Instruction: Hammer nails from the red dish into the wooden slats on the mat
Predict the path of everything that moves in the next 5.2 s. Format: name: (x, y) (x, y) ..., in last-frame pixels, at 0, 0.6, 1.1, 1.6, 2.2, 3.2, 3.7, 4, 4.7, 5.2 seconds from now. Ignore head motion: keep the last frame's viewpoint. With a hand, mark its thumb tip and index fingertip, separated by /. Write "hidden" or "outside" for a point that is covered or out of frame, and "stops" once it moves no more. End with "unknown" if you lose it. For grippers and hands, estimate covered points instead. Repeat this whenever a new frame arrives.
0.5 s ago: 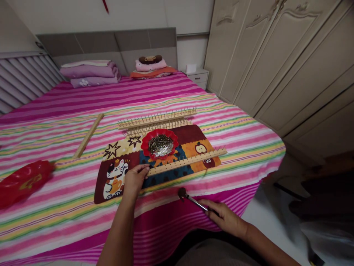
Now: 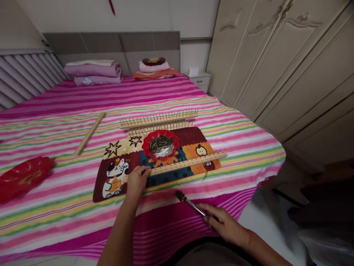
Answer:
claw hammer with black grip: (198, 210) (171, 180) (191, 202) (200, 206) (201, 206) (199, 206) (199, 208) (197, 208) (162, 180) (201, 207)
small steel nail: hidden hidden hidden hidden hidden (135, 169) (143, 169) (144, 171) (145, 171) hidden
right hand: (204, 215)/(194, 206) (169, 179)/(161, 169) (199, 208)/(187, 198) (207, 211)/(197, 205) (208, 211)/(197, 205) (206, 212)/(196, 204) (206, 214)/(196, 205) (203, 213)/(193, 202) (164, 182)/(155, 173) (208, 214)/(195, 204)

